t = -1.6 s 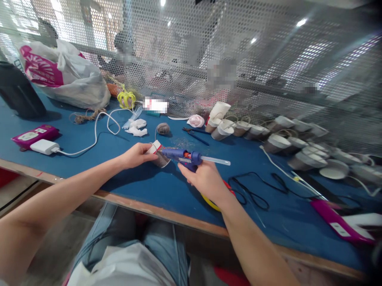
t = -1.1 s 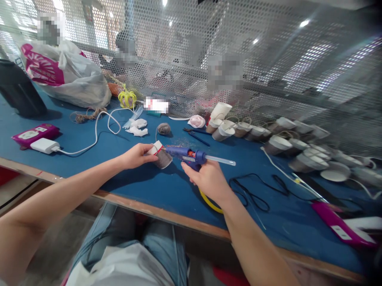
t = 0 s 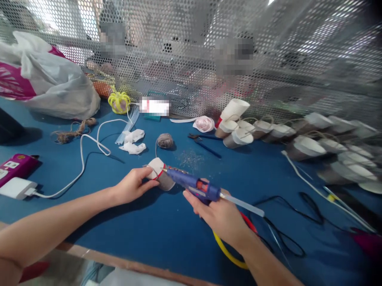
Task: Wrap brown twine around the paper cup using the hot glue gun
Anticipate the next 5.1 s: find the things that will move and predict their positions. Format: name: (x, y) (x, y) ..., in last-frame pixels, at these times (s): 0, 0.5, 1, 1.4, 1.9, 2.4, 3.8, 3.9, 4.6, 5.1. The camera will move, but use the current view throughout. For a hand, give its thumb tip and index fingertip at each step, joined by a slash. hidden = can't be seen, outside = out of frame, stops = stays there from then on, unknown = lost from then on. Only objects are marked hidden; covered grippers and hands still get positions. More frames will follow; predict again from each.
blue hot glue gun: (197, 187) (195, 190) (194, 192) (199, 187) (198, 190) (202, 182) (202, 182) (201, 185) (190, 194) (199, 188)
right hand: (186, 191)/(189, 201) (187, 191)/(187, 196) (184, 196)/(187, 198) (190, 191)/(186, 196) (188, 195)/(188, 195) (197, 193)/(188, 198) (191, 192)/(201, 210) (191, 196)/(195, 208) (183, 199)/(184, 201) (189, 194)/(186, 194)

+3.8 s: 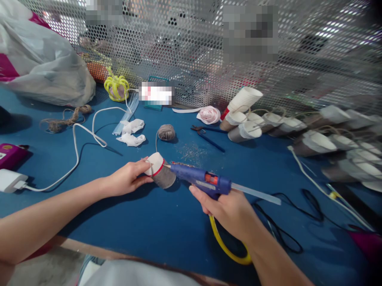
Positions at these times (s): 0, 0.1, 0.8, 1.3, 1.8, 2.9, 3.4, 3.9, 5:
blue hot glue gun: (205, 180) (204, 183) (192, 193) (203, 186) (202, 175) (212, 154) (215, 161) stops
twine-wrapped paper cup with red stripe: (162, 171) (161, 170) (160, 167) (159, 169) (161, 170) (160, 174) (160, 178) (161, 180) (166, 193)
brown twine strand: (156, 144) (156, 144) (156, 144) (156, 144) (156, 144) (156, 144) (156, 144) (161, 152) (179, 158)
left hand: (153, 179)/(153, 177) (153, 178)/(152, 178) (156, 177)/(151, 177) (154, 177)/(150, 177) (153, 178)/(151, 178) (152, 183)/(157, 172) (154, 187)/(162, 179) (154, 188)/(162, 175) (156, 197)/(160, 190)
right hand: (192, 189)/(203, 208) (193, 193)/(196, 205) (184, 197)/(185, 198) (191, 192)/(187, 191) (191, 185)/(199, 204) (209, 158)/(210, 166) (171, 173)/(172, 165) (164, 163)/(165, 167) (179, 169)/(179, 172)

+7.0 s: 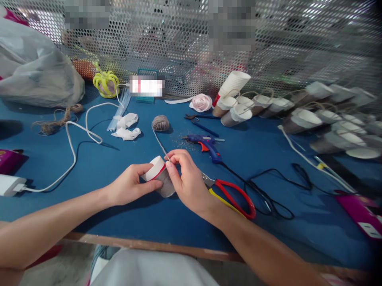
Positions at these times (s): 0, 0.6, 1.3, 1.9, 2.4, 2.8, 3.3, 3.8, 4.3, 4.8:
blue hot glue gun: (207, 144) (207, 144) (207, 144) (207, 144) (206, 143) (205, 143) (214, 144) (211, 175) (209, 180) (205, 182)
twine-wrapped paper cup with red stripe: (160, 177) (161, 177) (161, 176) (171, 189) (169, 185) (167, 178) (165, 173) (163, 165) stops
brown twine strand: (164, 151) (164, 152) (160, 152) (151, 153) (165, 144) stops
left hand: (161, 182)/(160, 183) (164, 187)/(162, 182) (162, 180)/(159, 182) (167, 194)/(165, 197) (166, 190)/(162, 195) (163, 183)/(161, 187) (160, 178)/(157, 184) (159, 170)/(159, 175) stops
right hand: (170, 163)/(171, 167) (170, 164)/(170, 167) (166, 166)/(168, 168) (140, 130)/(142, 131) (176, 122)/(177, 129) (208, 150)/(210, 149) (208, 159)/(213, 162) (197, 185)/(193, 184) (196, 186)/(196, 182) (195, 186)/(196, 189)

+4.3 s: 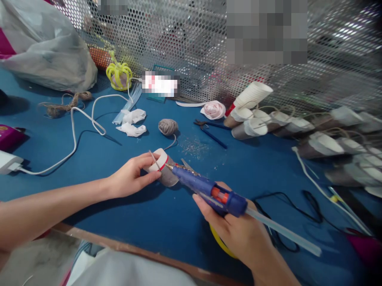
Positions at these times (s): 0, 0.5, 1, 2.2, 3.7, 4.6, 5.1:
blue hot glue gun: (213, 193) (208, 195) (213, 193) (216, 179) (206, 197) (213, 178) (216, 165)
left hand: (160, 172)/(157, 177) (161, 172)/(157, 176) (160, 173)/(154, 179) (155, 177)/(160, 178) (159, 175)/(156, 177) (157, 177)/(158, 178) (156, 179)/(161, 177)
right hand: (198, 197)/(198, 192) (196, 198)/(197, 200) (199, 198)/(199, 196) (202, 193)/(205, 207) (193, 202)/(195, 202) (200, 192)/(201, 201) (200, 172)/(206, 184)

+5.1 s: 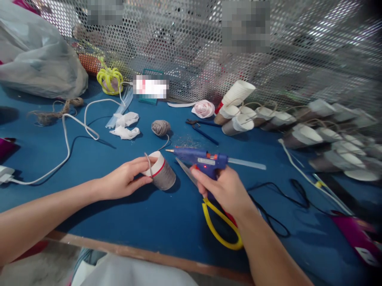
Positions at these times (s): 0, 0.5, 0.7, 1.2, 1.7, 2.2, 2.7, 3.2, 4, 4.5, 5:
blue hot glue gun: (205, 160) (206, 151) (211, 157) stops
twine-wrapped paper cup with red stripe: (161, 171) (160, 176) (161, 178) (163, 185) (162, 181) (164, 185) (164, 187) (164, 190) (165, 190) (165, 189) (159, 189)
brown twine strand: (164, 146) (164, 146) (164, 146) (155, 170) (175, 166) (176, 163) (176, 162) (173, 160) (168, 155) stops
left hand: (151, 179)/(156, 177) (151, 186)/(156, 184) (152, 187)/(160, 185) (153, 190)/(156, 192) (154, 183)/(155, 184) (154, 188)/(155, 190) (152, 190)/(153, 192) (151, 193)/(155, 193) (152, 194)/(155, 194) (152, 193)/(155, 193) (158, 198)/(154, 189)
right hand: (192, 169)/(199, 180) (207, 151)/(210, 156) (198, 152)/(198, 153) (148, 162)/(152, 169) (190, 153)/(191, 159) (185, 153)/(185, 159) (183, 154)/(182, 162) (177, 157)/(177, 165) (170, 161)/(171, 170) (170, 161)/(170, 171) (167, 163)/(169, 172)

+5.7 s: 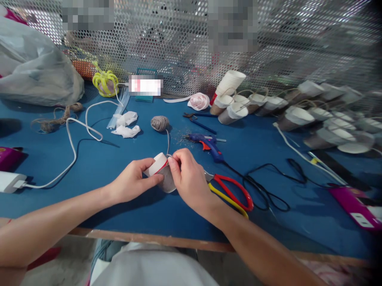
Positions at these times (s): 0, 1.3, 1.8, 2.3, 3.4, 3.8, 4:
blue hot glue gun: (208, 144) (208, 144) (208, 141) (208, 140) (179, 141) (212, 137) (210, 149)
twine-wrapped paper cup with red stripe: (162, 173) (162, 174) (161, 167) (166, 170) (182, 204) (163, 158) (162, 158)
brown twine strand: (168, 149) (168, 149) (169, 144) (169, 144) (167, 173) (165, 139) (165, 139)
left hand: (163, 176)/(158, 178) (160, 175)/(161, 176) (157, 171)/(158, 173) (156, 161)/(160, 156) (173, 198)/(176, 200) (158, 162)/(160, 165) (157, 161)/(159, 164)
right hand: (171, 157)/(174, 165) (169, 159)/(170, 165) (212, 143)/(215, 145) (210, 147)/(213, 140) (174, 157)/(169, 149) (199, 150)/(195, 148) (194, 159)/(192, 162)

